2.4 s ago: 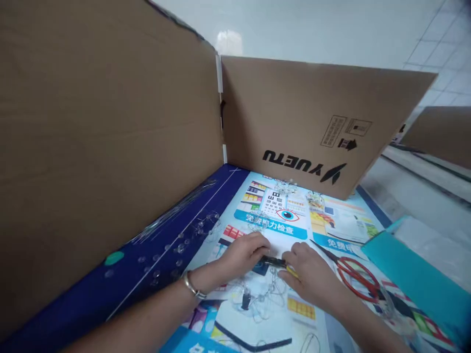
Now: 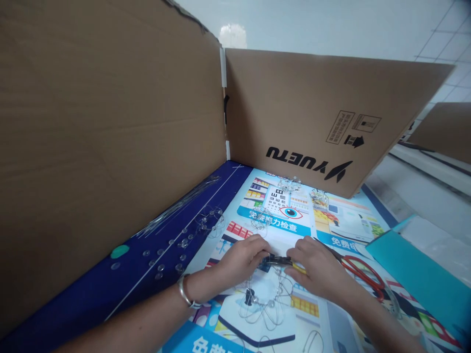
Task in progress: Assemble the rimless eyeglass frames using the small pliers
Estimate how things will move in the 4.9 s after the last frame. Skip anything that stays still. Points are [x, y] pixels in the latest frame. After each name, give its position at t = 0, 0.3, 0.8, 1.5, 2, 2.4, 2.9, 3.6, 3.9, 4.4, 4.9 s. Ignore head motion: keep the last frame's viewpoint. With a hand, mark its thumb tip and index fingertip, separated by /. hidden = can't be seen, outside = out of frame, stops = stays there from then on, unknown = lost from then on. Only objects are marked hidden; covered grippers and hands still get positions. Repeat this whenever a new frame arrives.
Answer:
left hand: [265, 252]/[273, 254] [265, 252]/[273, 254] [264, 251]/[269, 256] [263, 252]/[268, 260] stops

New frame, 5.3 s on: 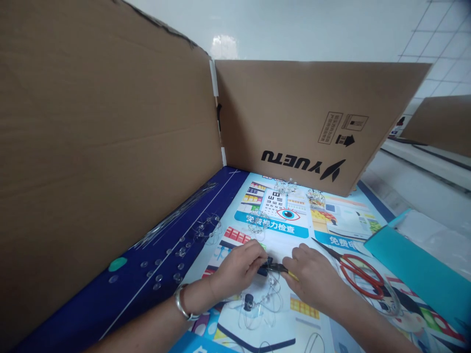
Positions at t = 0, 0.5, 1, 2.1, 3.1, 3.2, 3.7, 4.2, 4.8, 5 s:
yellow-handled small pliers: [287, 269] [291, 269] [289, 268] [286, 269] [286, 268] [289, 265] [297, 251] stops
looped wire frame with clear beads: [262, 296] [263, 296] [263, 295] [263, 296] [263, 296] [263, 295] [261, 290] [257, 293] [270, 290] [270, 291]
left hand: [260, 258]/[263, 265] [262, 255]/[265, 261] [262, 255]/[263, 261] [261, 256]/[263, 264] [262, 256]/[263, 264] [260, 254]/[262, 262] [252, 249]/[257, 252] [251, 248]/[255, 251] [257, 257]/[260, 260] [259, 259]/[263, 262]
right hand: [287, 274]/[289, 271] [290, 271]/[291, 268] [287, 272]/[291, 270] [289, 273]/[291, 272] [287, 272]/[290, 270] [289, 267]/[293, 264] [295, 259]/[295, 246] [278, 294]/[269, 297] [286, 284]/[285, 288] [284, 277]/[282, 276]

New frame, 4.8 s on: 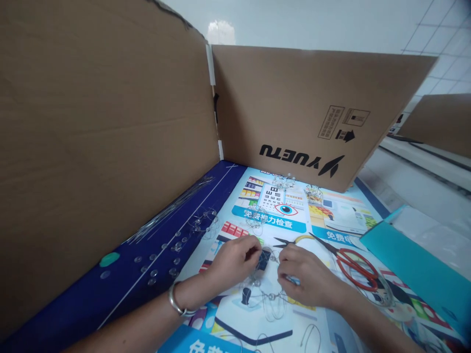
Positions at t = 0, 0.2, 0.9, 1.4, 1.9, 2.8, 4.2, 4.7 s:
left hand: [255, 252]/[258, 255] [258, 253]/[261, 256] [261, 252]/[263, 256] [264, 252]/[266, 255] [266, 253]/[267, 259] [265, 252]/[269, 256] [266, 254]/[265, 261] [266, 255]/[269, 261]
right hand: [284, 278]/[283, 282] [282, 272]/[280, 270] [282, 270]/[271, 262] [282, 268]/[274, 266] [282, 267]/[278, 271] [283, 268]/[279, 269] [282, 267]/[280, 263] [283, 267]/[282, 264]

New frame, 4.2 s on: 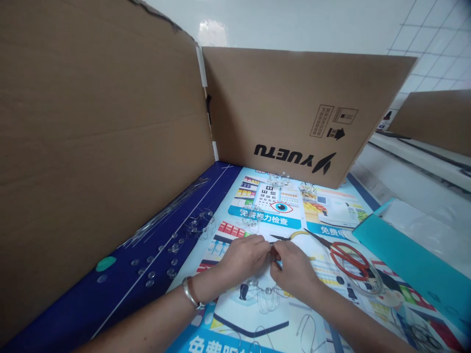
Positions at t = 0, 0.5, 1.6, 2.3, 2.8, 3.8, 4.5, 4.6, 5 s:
yellow-handled small pliers: [291, 239] [291, 239] [295, 237] [295, 245] [298, 253] [292, 243] [286, 252] stops
left hand: [262, 250]/[261, 257] [262, 251]/[265, 256] [257, 251]/[259, 252] [256, 249]/[258, 251] [252, 246]/[255, 248] [253, 243]/[254, 246] [254, 244]/[256, 247] stops
right hand: [278, 262]/[276, 258] [279, 262]/[278, 259] [298, 242]/[291, 239] [291, 247]/[289, 239] [297, 265]/[298, 253] [287, 247]/[291, 245] [283, 259]/[283, 253] stops

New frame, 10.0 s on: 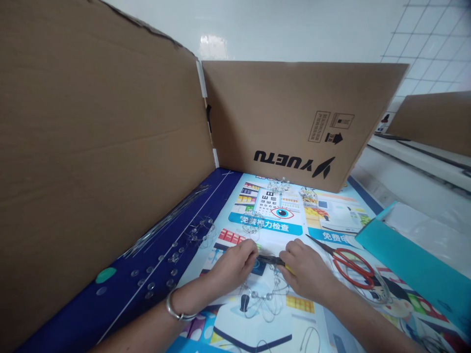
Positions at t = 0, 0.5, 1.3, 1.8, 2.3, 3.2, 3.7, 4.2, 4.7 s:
yellow-handled small pliers: [284, 263] [284, 263] [288, 260] [290, 261] [288, 263] [287, 264] [290, 257] [290, 255] [288, 260]
looped wire frame with clear beads: [264, 292] [264, 293] [263, 291] [263, 293] [263, 293] [263, 294] [261, 289] [257, 285] [258, 287]
right hand: [282, 267]/[285, 264] [283, 268]/[285, 265] [286, 264]/[288, 261] [287, 266]/[290, 263] [286, 267]/[289, 265] [285, 268]/[287, 267] [288, 262]/[288, 259] [287, 259]/[285, 254] [287, 264]/[287, 261]

